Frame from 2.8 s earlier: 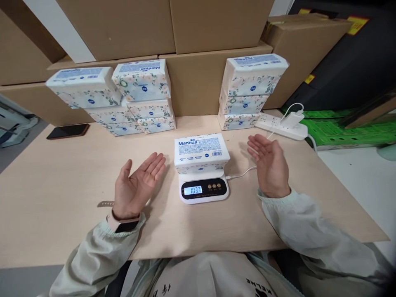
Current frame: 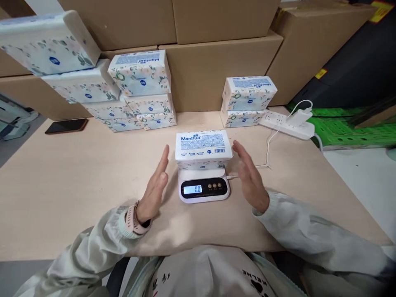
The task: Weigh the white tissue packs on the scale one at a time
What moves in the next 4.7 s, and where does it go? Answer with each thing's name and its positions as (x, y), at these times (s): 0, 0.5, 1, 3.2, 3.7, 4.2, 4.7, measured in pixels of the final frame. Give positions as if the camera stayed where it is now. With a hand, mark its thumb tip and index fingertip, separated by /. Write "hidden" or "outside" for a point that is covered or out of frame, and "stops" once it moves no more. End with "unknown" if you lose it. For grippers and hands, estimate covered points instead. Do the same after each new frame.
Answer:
white floral tissue pack: (249, 93) (249, 93) (249, 93) (249, 93) (222, 110) (203, 147) (203, 147)
left hand: (165, 173)/(171, 149) (147, 169)/(155, 155) (149, 168)/(157, 157) (197, 83)/(213, 97) (198, 108)/(219, 110) (160, 168)/(170, 150) (143, 167)/(151, 165)
right hand: (236, 165)/(235, 142) (261, 161)/(256, 143) (261, 161)/(255, 144) unknown

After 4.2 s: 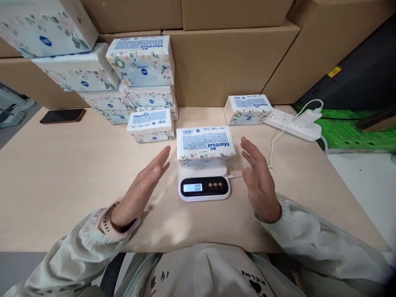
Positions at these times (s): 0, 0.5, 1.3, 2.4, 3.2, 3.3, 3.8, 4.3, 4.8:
white floral tissue pack: (205, 145) (205, 145) (205, 145) (142, 110) stops
white floral tissue pack: (248, 110) (248, 110) (248, 110) (248, 110) (239, 112) (238, 108) (203, 142) (203, 146) (203, 146)
left hand: (160, 166)/(170, 147) (142, 164)/(150, 162) (145, 163)/(153, 163) (121, 116)/(121, 106) unknown
right hand: (241, 170)/(245, 141) (267, 166)/(275, 141) (261, 165)/(266, 143) (172, 111)/(172, 99) (265, 96)/(252, 106) (265, 92)/(249, 103) (229, 147)/(221, 129) (268, 171)/(277, 145) (266, 168)/(269, 144)

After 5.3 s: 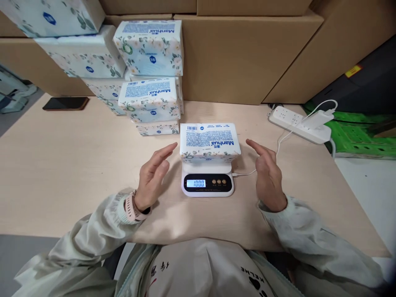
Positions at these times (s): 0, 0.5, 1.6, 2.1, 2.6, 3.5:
white floral tissue pack: (53, 17) (53, 17) (53, 17) (109, 48) (202, 100) (260, 101)
white floral tissue pack: (210, 142) (211, 136) (127, 73) stops
left hand: (167, 161)/(175, 146) (190, 167)/(187, 130) unknown
right hand: (258, 159)/(249, 141) (231, 160)/(226, 134) (174, 33)/(173, 26) unknown

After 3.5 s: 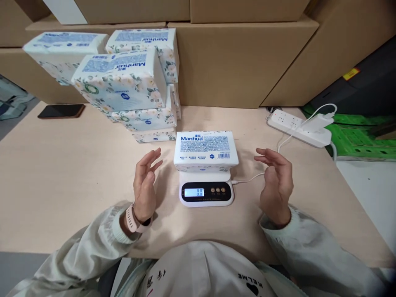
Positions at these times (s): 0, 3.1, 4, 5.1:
white floral tissue pack: (121, 80) (180, 106) (207, 149) (207, 149)
right hand: (266, 169)/(265, 151) (231, 159)/(211, 104) (278, 163)/(275, 144) (285, 166)/(279, 150)

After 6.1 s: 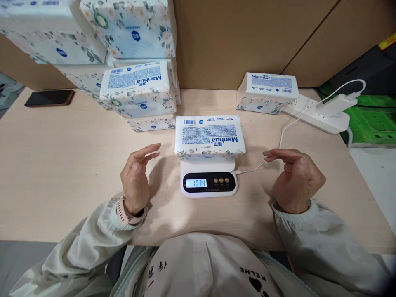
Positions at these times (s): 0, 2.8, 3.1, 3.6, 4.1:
white floral tissue pack: (139, 89) (209, 123) (208, 136) (333, 18) (333, 18)
left hand: (137, 160)/(154, 150) (159, 152)/(185, 116) (170, 159)/(182, 130) (143, 160)/(150, 141) (144, 159)/(152, 143)
right hand: (298, 158)/(270, 154) (269, 139)/(246, 109) (253, 155)/(240, 132) (284, 160)/(284, 137) (286, 164)/(276, 141)

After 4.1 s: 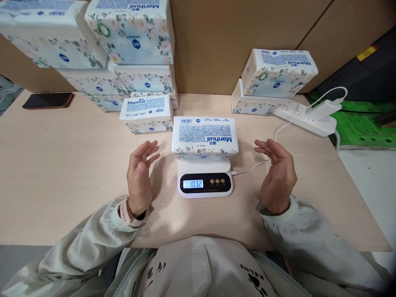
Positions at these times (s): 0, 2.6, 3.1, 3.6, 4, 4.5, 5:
white floral tissue pack: (147, 113) (147, 116) (196, 124) (208, 139) stops
left hand: (142, 159)/(150, 144) (104, 106)/(127, 111) (147, 144)/(175, 116) (144, 162)/(139, 134) (136, 164)/(135, 137) (138, 162)/(148, 141) (138, 161)/(149, 143)
right hand: (277, 164)/(268, 142) (158, 94)/(162, 105) (240, 140)/(215, 115) (272, 163)/(282, 135) (276, 165)/(283, 136) (281, 167)/(276, 139) (284, 170)/(273, 140)

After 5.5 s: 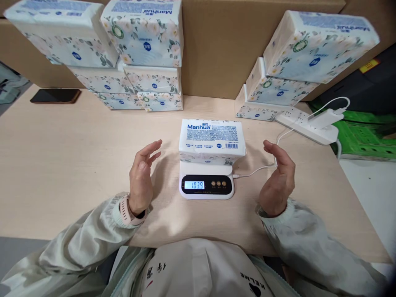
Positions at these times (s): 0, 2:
left hand: (145, 160)/(157, 144) (94, 40)/(100, 26)
right hand: (279, 173)/(271, 145) (210, 19)/(199, 36)

